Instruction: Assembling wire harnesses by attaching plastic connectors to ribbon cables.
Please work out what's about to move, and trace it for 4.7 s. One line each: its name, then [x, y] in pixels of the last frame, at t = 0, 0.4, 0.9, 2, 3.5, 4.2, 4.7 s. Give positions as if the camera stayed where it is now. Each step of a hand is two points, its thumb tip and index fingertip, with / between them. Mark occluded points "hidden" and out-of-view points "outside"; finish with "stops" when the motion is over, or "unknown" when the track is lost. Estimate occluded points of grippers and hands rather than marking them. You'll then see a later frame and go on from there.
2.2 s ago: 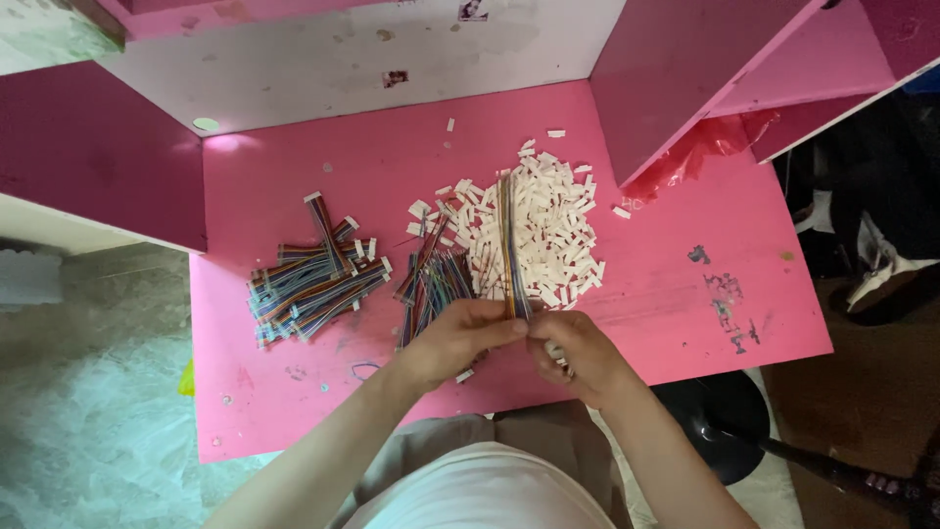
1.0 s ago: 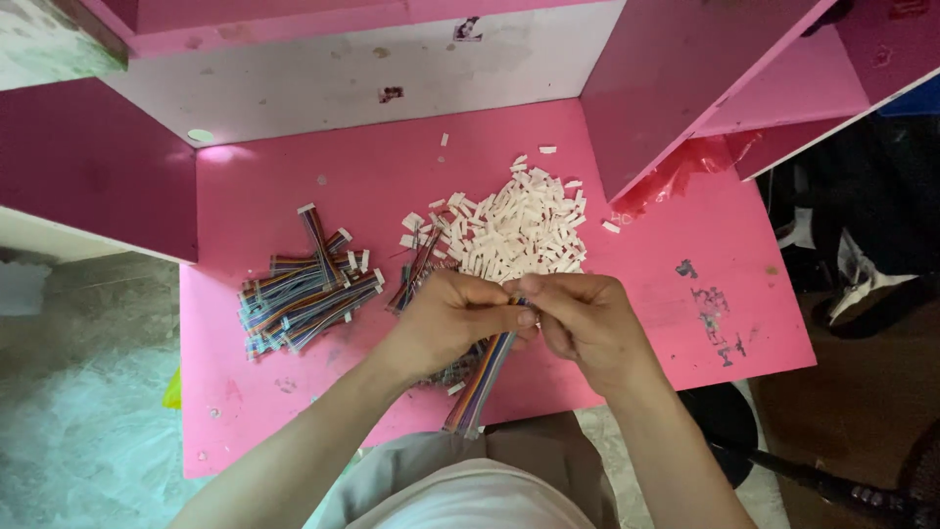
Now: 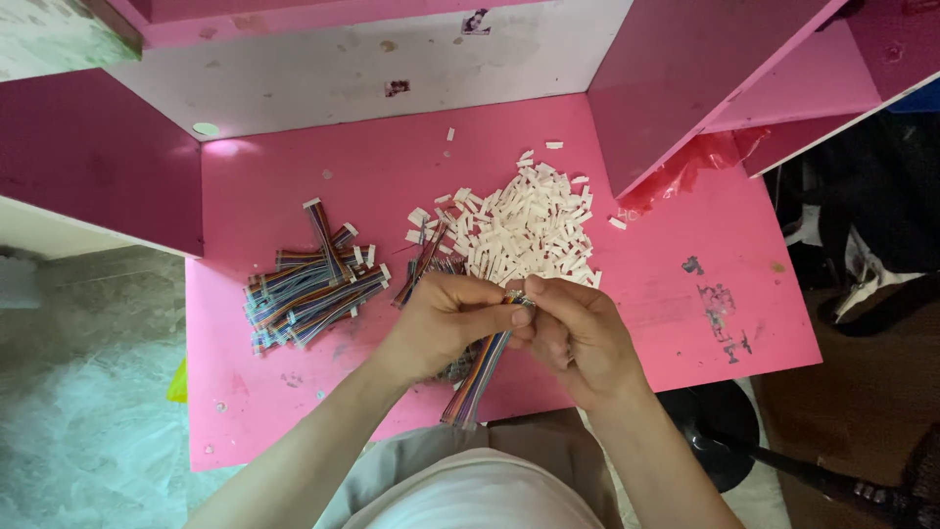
rainbow ribbon cable: [483, 363] [482, 365] [474, 365] [454, 368] [428, 360] stops
white plastic connector: [519, 295] [518, 301] hidden [512, 319] [517, 345] [512, 344] [508, 339]
handful of white connectors: hidden hidden hidden [546, 353] [572, 371] [571, 364] [558, 337]
left hand: [533, 311]/[512, 337] [533, 319]/[507, 343] [518, 318]/[506, 345] [503, 339]/[519, 337] [497, 357]/[497, 361] stops
right hand: [535, 279]/[527, 312] [533, 283]/[531, 322] [519, 278]/[509, 291] [530, 320]/[496, 300] [527, 349]/[514, 334] [524, 352]/[515, 338] [513, 348]/[509, 333]

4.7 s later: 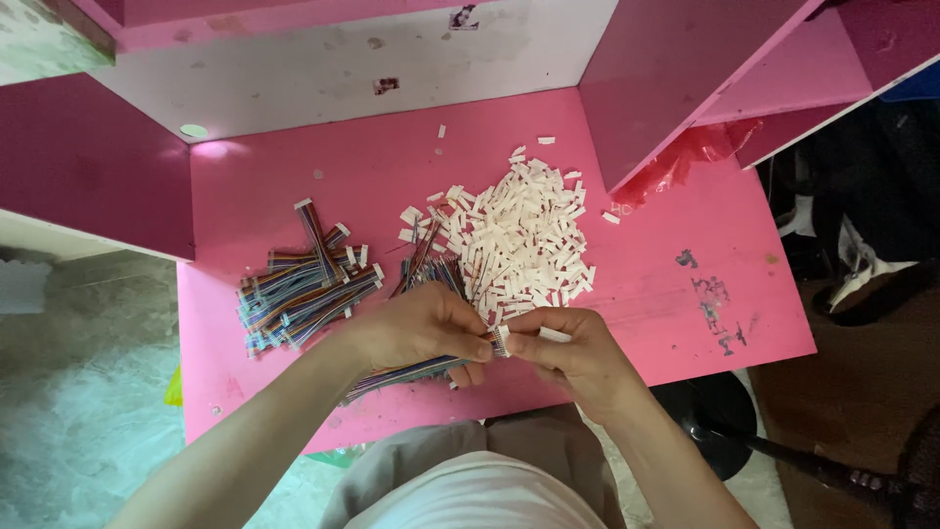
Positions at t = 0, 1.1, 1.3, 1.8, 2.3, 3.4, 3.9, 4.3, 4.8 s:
rainbow ribbon cable: [417, 367] [453, 338] [407, 314] [298, 265] stops
rainbow ribbon cable: hidden hidden hidden [458, 299] [465, 325] [475, 283] [499, 368] [489, 373] [477, 379]
white plastic connector: [502, 341] [514, 326] [469, 300] [350, 244] stops
white plastic connector: hidden hidden hidden hidden hidden hidden [536, 293] [523, 298] [517, 300]
handful of white connectors: [555, 336] [556, 330] [557, 317] [564, 343] [539, 351] hidden hidden hidden hidden
left hand: [488, 358]/[489, 358] [493, 337]/[491, 358] [448, 314]/[457, 321] [478, 350]/[486, 336] [506, 334]/[515, 306] [482, 285]/[499, 285] [530, 328]/[525, 342] [527, 333]/[519, 347] [521, 335]/[514, 345]
right hand: [510, 348]/[506, 333] [509, 330]/[509, 319] [520, 310]/[516, 309] [547, 301]/[536, 310] [522, 295]/[520, 340] [507, 364]/[485, 375] [552, 288]/[564, 338] [535, 286]/[551, 337] [532, 282]/[550, 342]

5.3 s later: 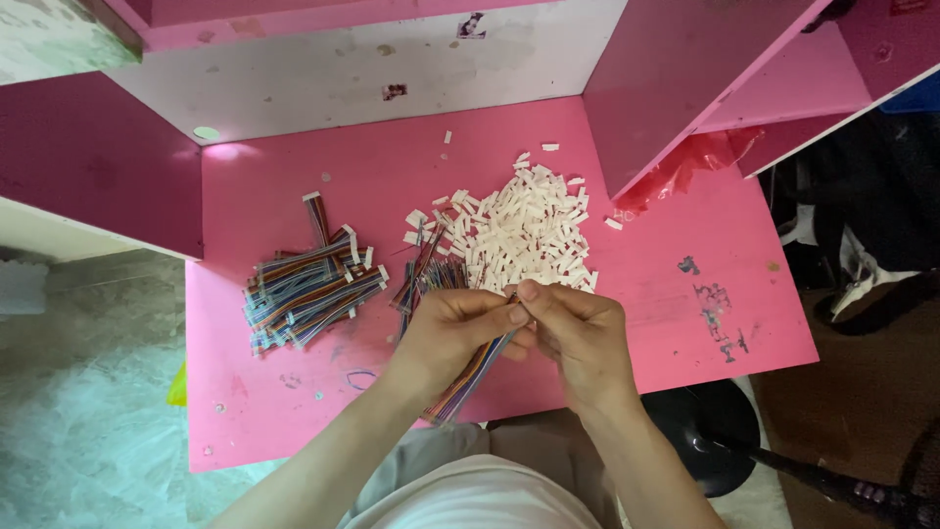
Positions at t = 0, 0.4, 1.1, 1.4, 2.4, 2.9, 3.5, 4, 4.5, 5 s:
rainbow ribbon cable: [473, 367] [454, 362] [452, 386] [440, 385] [435, 370] [434, 370] [438, 372] [454, 369] [474, 346] [446, 332]
white plastic connector: [509, 303] [501, 304] [526, 347] [520, 359] [522, 352] [521, 352] [518, 350] [516, 356] [527, 338] [535, 333]
handful of white connectors: hidden [552, 347] [560, 370] [570, 371] [578, 373] [570, 347] [567, 347] [561, 355] [572, 341] [579, 370]
left hand: [521, 311]/[526, 324] [489, 317]/[500, 317] [511, 361]/[520, 360] [503, 377]/[508, 380] [503, 369]/[507, 368] [503, 372]/[504, 372] [504, 367]/[503, 367] [493, 362]/[499, 376] [504, 346]/[506, 366] [516, 349]/[502, 351]
right hand: [516, 277]/[511, 309] [542, 329]/[522, 286] [529, 334]/[513, 321] [533, 360]/[517, 345] [535, 355]/[521, 337] [526, 358]/[521, 343] [524, 359]/[521, 348] [511, 363]/[509, 349] [530, 344]/[527, 332] [536, 336]/[529, 324]

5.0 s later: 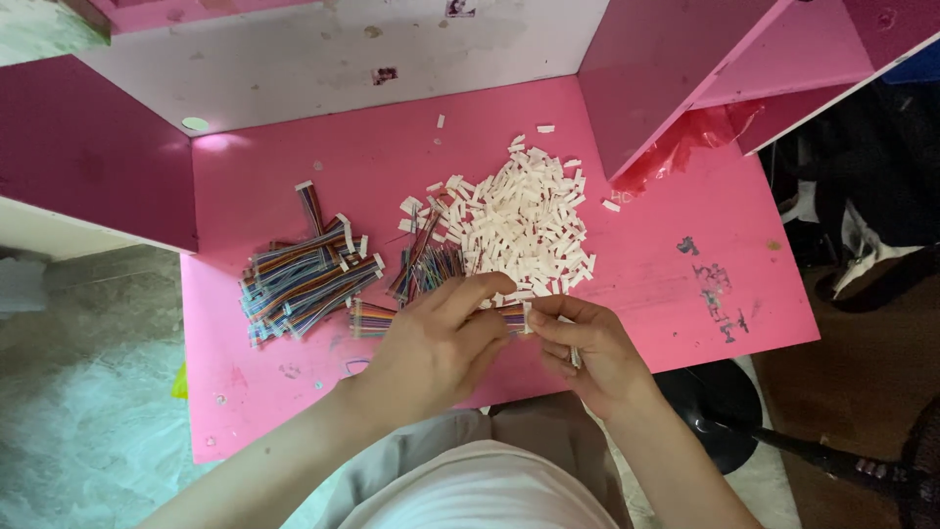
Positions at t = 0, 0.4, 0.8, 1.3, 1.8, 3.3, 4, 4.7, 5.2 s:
rainbow ribbon cable: [438, 319] [436, 320] [459, 322] [377, 288] [318, 304] stops
rainbow ribbon cable: hidden hidden hidden hidden hidden [539, 223] [502, 204] [489, 220] [490, 265]
white plastic connector: [527, 317] [524, 317] [519, 316] [430, 267] [358, 268] stops
handful of white connectors: [574, 354] [573, 355] [566, 323] [559, 340] [557, 327] [601, 278] hidden hidden hidden
left hand: [507, 334]/[493, 336] [509, 329]/[496, 332] [485, 338]/[481, 344] [410, 286]/[420, 284] [492, 344]/[488, 311] [450, 268]/[465, 294] [525, 267]/[533, 262] [508, 225]/[520, 233] [463, 206]/[483, 204]
right hand: [529, 321]/[522, 309] [526, 319]/[520, 308] [519, 323]/[518, 313] [534, 290]/[524, 295] [543, 288]/[528, 288] [570, 248]/[594, 269] [527, 284]/[528, 283] [519, 287]/[525, 290] [519, 333]/[512, 334]

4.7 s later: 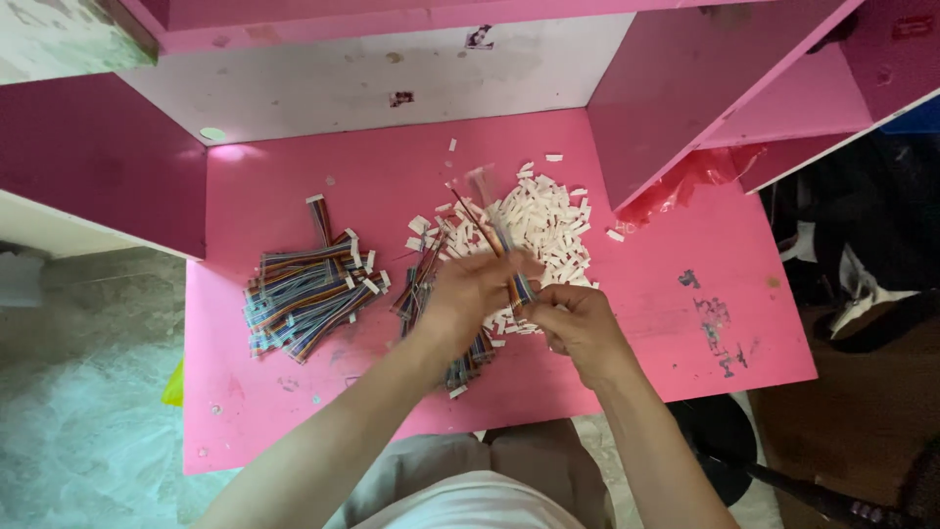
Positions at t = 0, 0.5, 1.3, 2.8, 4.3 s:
rainbow ribbon cable: [501, 247] [499, 290] [497, 350] [489, 365] [477, 368]
left hand: [520, 253]/[530, 260] [477, 233]/[495, 231] [529, 289]/[527, 307] [524, 307]/[523, 318] [518, 310]/[514, 320]
right hand: [526, 314]/[532, 316] [525, 358]/[517, 359] [542, 269]/[534, 273] [542, 269]/[551, 306] [517, 278]/[525, 317]

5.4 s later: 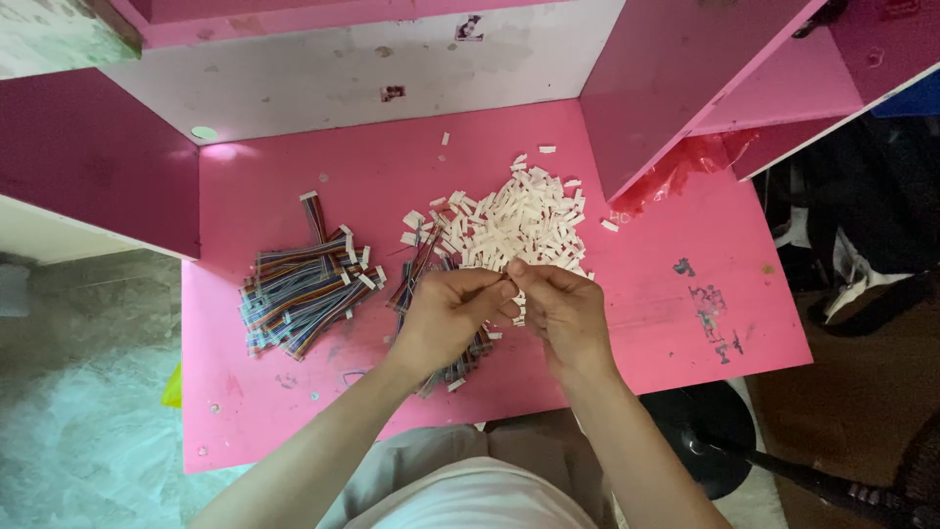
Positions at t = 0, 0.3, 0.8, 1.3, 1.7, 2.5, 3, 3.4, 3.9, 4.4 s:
rainbow ribbon cable: [458, 335] [458, 316] [453, 337] [445, 342] [436, 339] [436, 335] [435, 335] [435, 341] [435, 352] [444, 344]
white plastic connector: hidden [506, 272] [512, 293] [522, 326] [515, 320] [517, 315] [513, 312] [509, 317] stops
handful of white connectors: hidden [544, 312] [544, 323] [550, 342] [554, 341] [553, 340] [562, 340] hidden hidden hidden
left hand: [504, 293]/[518, 296] [489, 285]/[503, 287] [495, 300]/[507, 298] [503, 332]/[512, 334] [494, 329]/[500, 330] [494, 324]/[502, 322] [496, 324]/[501, 322] [494, 328]/[494, 328] [490, 327]/[497, 339] [489, 326]/[487, 340]
right hand: [515, 263]/[518, 284] [543, 291]/[521, 265] [522, 301]/[512, 282] [526, 320]/[516, 307] [530, 319]/[517, 304] [532, 316]/[523, 298] [526, 315]/[515, 297] [519, 324]/[516, 309] [514, 326]/[514, 311] [505, 329]/[503, 316]

